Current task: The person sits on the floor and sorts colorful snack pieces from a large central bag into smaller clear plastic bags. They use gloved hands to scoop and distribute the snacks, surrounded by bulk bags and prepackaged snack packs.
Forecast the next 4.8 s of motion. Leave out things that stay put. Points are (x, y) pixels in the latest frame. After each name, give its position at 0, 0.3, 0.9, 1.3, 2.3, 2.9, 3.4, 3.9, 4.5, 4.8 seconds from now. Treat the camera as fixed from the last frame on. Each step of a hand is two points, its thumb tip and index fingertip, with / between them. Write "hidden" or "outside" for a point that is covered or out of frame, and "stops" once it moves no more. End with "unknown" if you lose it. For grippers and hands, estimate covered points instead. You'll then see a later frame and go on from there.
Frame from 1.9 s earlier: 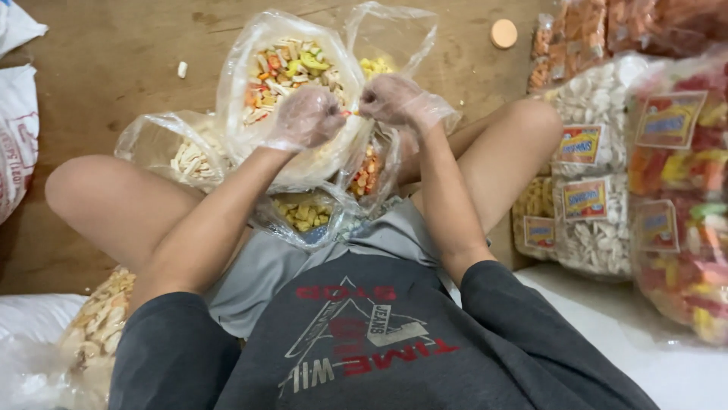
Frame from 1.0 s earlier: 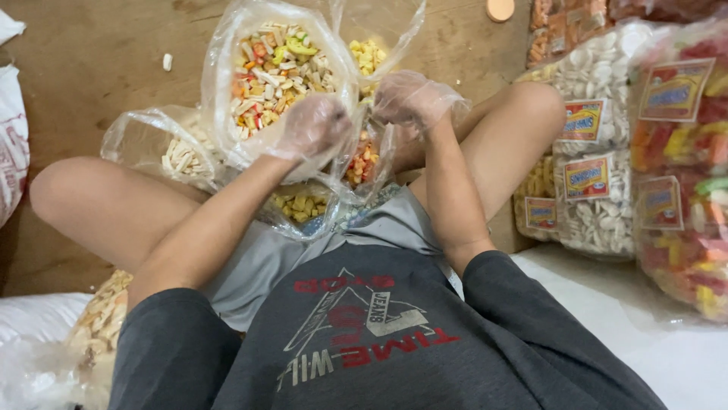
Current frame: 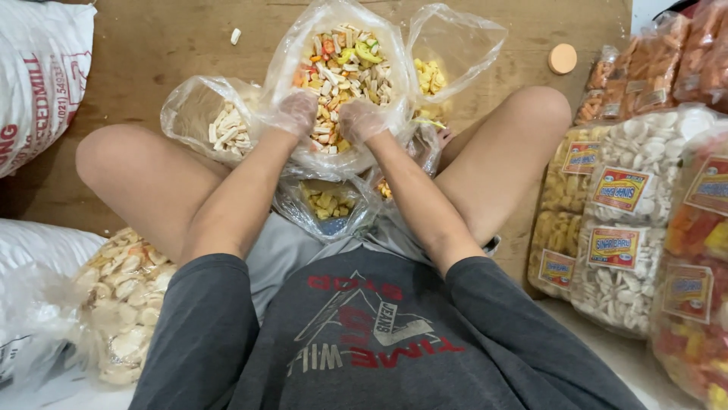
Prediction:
orange and white snack pieces: hidden hidden hidden hidden (409, 148) (427, 165) hidden hidden hidden hidden
left hand: (306, 114)/(307, 117) (310, 96)/(304, 108) (313, 116)/(313, 116) (314, 111)/(312, 110) (403, 144)/(401, 147) (422, 171)/(415, 173) (406, 154)/(404, 152) (307, 118)/(309, 116) stops
right hand: (347, 132)/(349, 131) (345, 127)/(348, 126) (344, 126)/(344, 127) (349, 112)/(343, 115) (438, 144)/(432, 138) (438, 164)/(437, 161) (426, 157)/(431, 156) (364, 127)/(358, 128) (351, 122)/(357, 125) (355, 115)/(360, 119)

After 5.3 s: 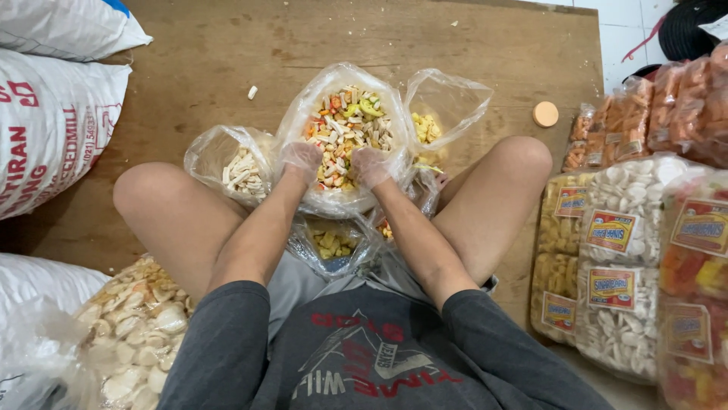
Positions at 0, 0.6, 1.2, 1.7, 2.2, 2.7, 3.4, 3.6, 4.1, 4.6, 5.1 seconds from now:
orange and white snack pieces: hidden hidden hidden hidden (404, 182) (417, 209) hidden hidden hidden hidden hidden
left hand: (307, 162)/(309, 164) (311, 162)/(311, 165) (329, 143)/(331, 147) (348, 134)/(348, 132) (400, 183)/(399, 182) (415, 216)/(410, 210) (421, 224)/(415, 217) (410, 201)/(405, 197) (316, 145)/(320, 154) (320, 160)/(319, 165) (324, 160)/(322, 162)
right hand: (357, 164)/(358, 170) (359, 163)/(359, 168) (354, 159)/(351, 161) (376, 147)/(373, 145) (436, 180)/(427, 179) (435, 204)/(435, 200) (425, 202)/(435, 205) (414, 193)/(425, 190) (357, 165)/(352, 159) (329, 169)/(314, 159) (326, 173)/(320, 168)

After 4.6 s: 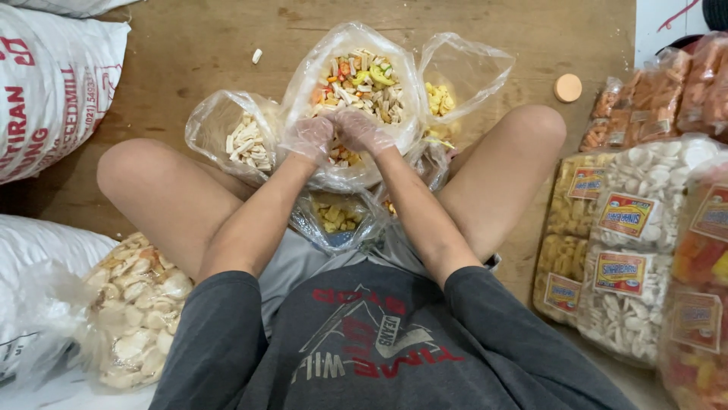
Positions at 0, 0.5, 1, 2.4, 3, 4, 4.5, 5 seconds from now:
orange and white snack pieces: hidden hidden hidden (422, 166) (425, 186) (420, 182) hidden hidden
left hand: (329, 124)/(327, 129) (332, 124)/(331, 126) (327, 118)/(329, 117) (418, 169)/(418, 166) (420, 188)/(419, 186) (417, 184)/(416, 177) (360, 124)/(359, 123) (341, 109)/(346, 104)
right hand: (338, 133)/(322, 121) (334, 137)/(329, 131) (335, 121)/(337, 116) (432, 170)/(431, 159) (431, 189)/(436, 170) (418, 179)/(429, 164) (375, 131)/(370, 121) (349, 112)/(347, 94)

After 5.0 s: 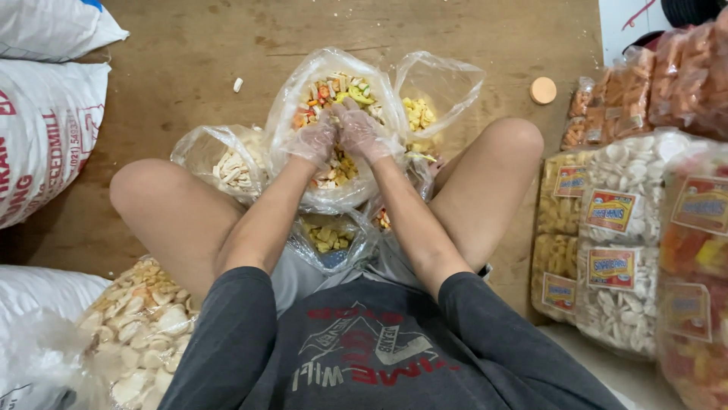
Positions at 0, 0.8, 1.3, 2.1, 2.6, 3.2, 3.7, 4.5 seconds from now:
left hand: (324, 126)/(329, 121) (333, 132)/(331, 132) (322, 132)/(320, 132) (195, 152)/(199, 162) (198, 142)/(199, 153) (244, 134)/(243, 145) (319, 157)/(322, 152) (306, 158)/(307, 157)
right hand: (333, 128)/(329, 111) (354, 120)/(349, 108) (333, 113)/(333, 106) (198, 164)/(203, 159) (196, 170)/(199, 160) (275, 110)/(274, 106) (346, 121)/(342, 118) (328, 146)/(320, 138)

